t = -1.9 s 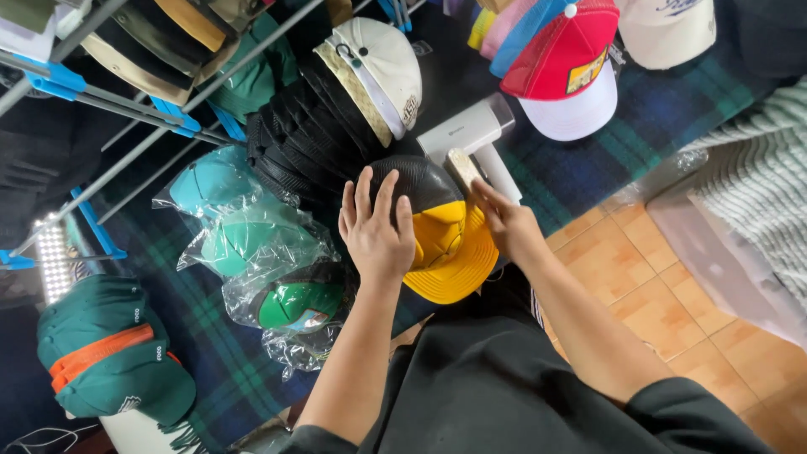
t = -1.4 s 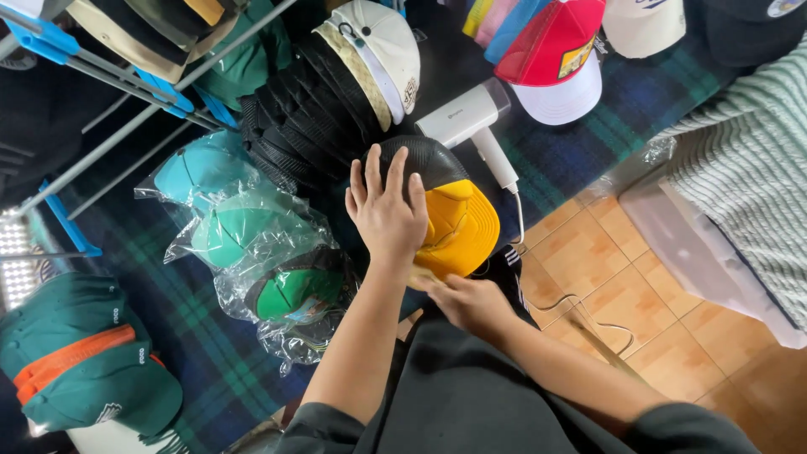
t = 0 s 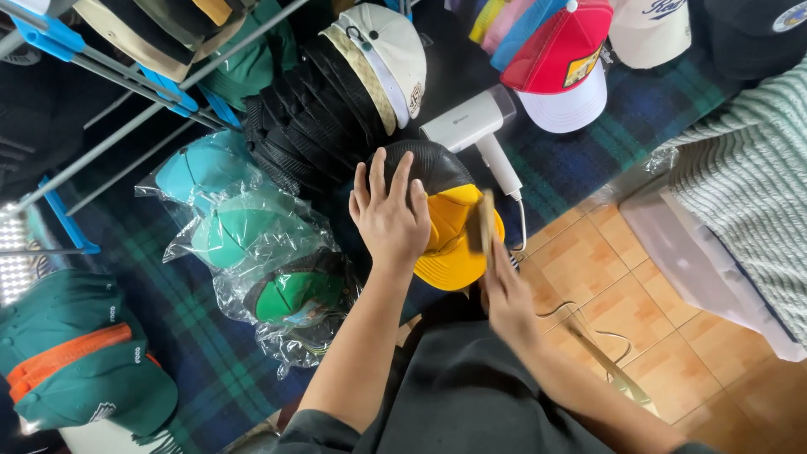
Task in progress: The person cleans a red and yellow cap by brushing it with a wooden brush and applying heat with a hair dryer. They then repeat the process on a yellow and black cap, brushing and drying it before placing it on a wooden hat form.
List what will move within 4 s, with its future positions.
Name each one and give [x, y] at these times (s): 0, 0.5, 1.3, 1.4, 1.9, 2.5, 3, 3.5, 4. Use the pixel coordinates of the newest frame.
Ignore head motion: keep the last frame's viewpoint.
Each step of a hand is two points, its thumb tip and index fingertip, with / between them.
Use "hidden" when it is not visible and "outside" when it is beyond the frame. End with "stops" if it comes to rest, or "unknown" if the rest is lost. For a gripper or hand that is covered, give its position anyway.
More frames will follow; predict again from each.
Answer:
wooden brush: [484, 227] [498, 181] [430, 272] [418, 275] [498, 188] [387, 162] [351, 170] [508, 175] [473, 182]
left hand: [415, 183]/[409, 155] [401, 185]/[401, 163] [387, 272]/[423, 259] [396, 267]/[427, 256] [415, 265]/[424, 254] [418, 264]/[420, 252] [409, 280]/[413, 254] [425, 253]/[398, 244] [408, 261]/[382, 250]
right hand: [492, 269]/[494, 237] [510, 229]/[506, 195] [480, 286]/[452, 286] [458, 287]/[452, 290] [508, 221]/[497, 193] [427, 163]/[422, 154] [349, 160]/[348, 148] [536, 187]/[522, 177] [496, 209]/[481, 181]

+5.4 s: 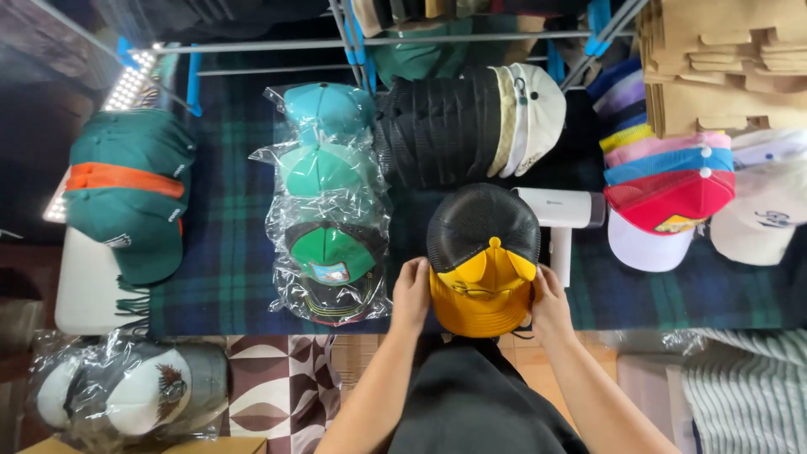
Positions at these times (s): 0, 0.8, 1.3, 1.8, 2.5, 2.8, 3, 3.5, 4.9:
left hand: [425, 261]/[426, 258] [439, 276]/[452, 283] [440, 294]/[462, 295] [415, 261]/[411, 247] [490, 204]/[492, 185] [440, 207]/[454, 192] [434, 272]/[427, 248] [463, 293]/[450, 287] [422, 260]/[420, 250]
right hand: [536, 268]/[531, 260] [519, 281]/[503, 279] [518, 295]/[495, 294] [549, 258]/[546, 244] [494, 212]/[490, 185] [539, 216]/[517, 195] [534, 274]/[530, 254] [499, 294]/[505, 286] [544, 263]/[542, 253]

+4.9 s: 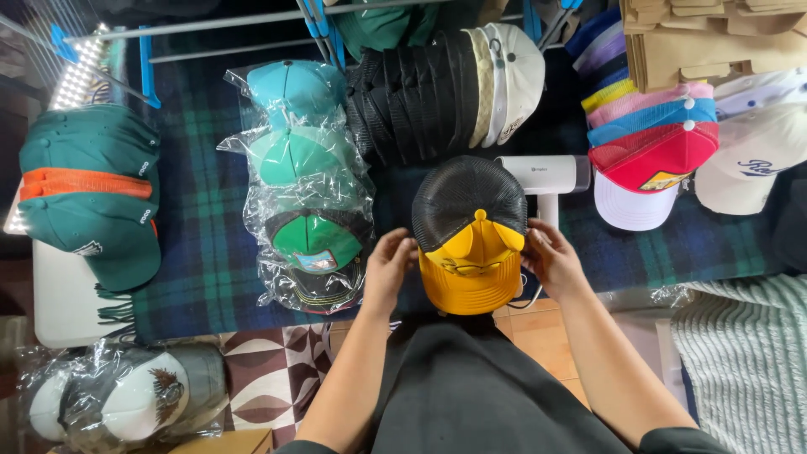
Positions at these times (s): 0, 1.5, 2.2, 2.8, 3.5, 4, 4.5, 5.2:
yellow and black mesh cap: [469, 235] [492, 254] [479, 288] [472, 262] [483, 254] [479, 246] [476, 238] [477, 234]
left hand: [409, 241]/[407, 231] [419, 254]/[421, 242] [411, 258]/[415, 254] [411, 230]/[404, 226] [473, 214]/[412, 204] [424, 190]/[424, 170] [423, 185]/[434, 158] [397, 172]/[433, 169]
right hand: [532, 233]/[529, 224] [566, 221]/[561, 218] [537, 243]/[532, 238] [528, 217]/[522, 213] [507, 212]/[525, 186] [524, 193]/[510, 175] [524, 177]/[496, 153] [535, 161]/[491, 157]

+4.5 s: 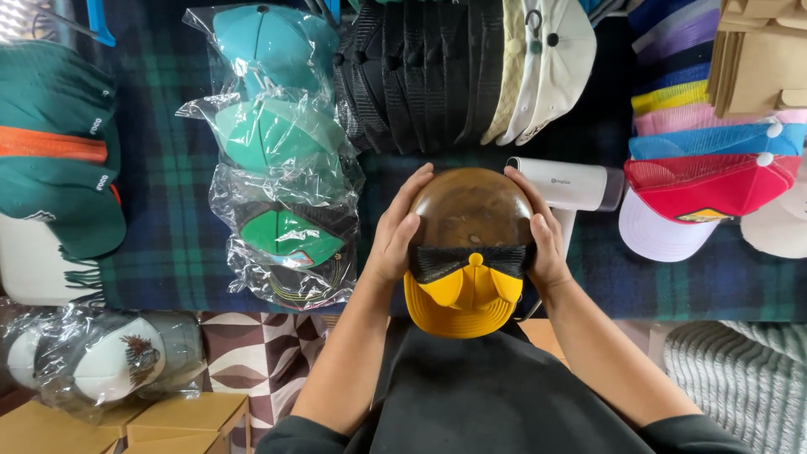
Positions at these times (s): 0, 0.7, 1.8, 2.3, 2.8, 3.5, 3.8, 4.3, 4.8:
yellow and black mesh cap: [465, 289] [469, 280] [465, 299] [463, 274] [463, 286] [479, 297] [481, 298] [470, 301] [463, 306]
left hand: [411, 214]/[432, 174] [383, 189]/[431, 183] [390, 274]/[425, 275] [398, 254]/[413, 249] [394, 250]/[426, 258] [388, 279]/[426, 294] [396, 281]/[434, 296] [409, 291]/[421, 284] [417, 334]/[418, 308]
right hand: [538, 219]/[511, 175] [557, 193]/[504, 174] [515, 287]/[506, 266] [525, 232]/[512, 238] [527, 251]/[509, 249] [546, 270]/[525, 266] [557, 263]/[535, 256] [539, 280]/[526, 264] [534, 277]/[521, 246]

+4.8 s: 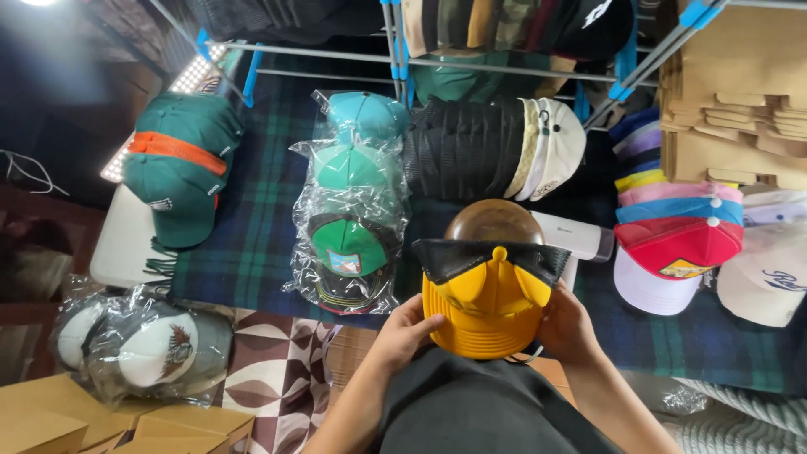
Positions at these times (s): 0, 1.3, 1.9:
yellow and black mesh cap: [488, 294] [241, 260] [240, 266]
left hand: [449, 313]/[450, 298] [240, 307]/[224, 302] [241, 300]/[222, 295]
right hand: [545, 281]/[535, 258] [295, 272]/[305, 249] [435, 283]/[430, 274]

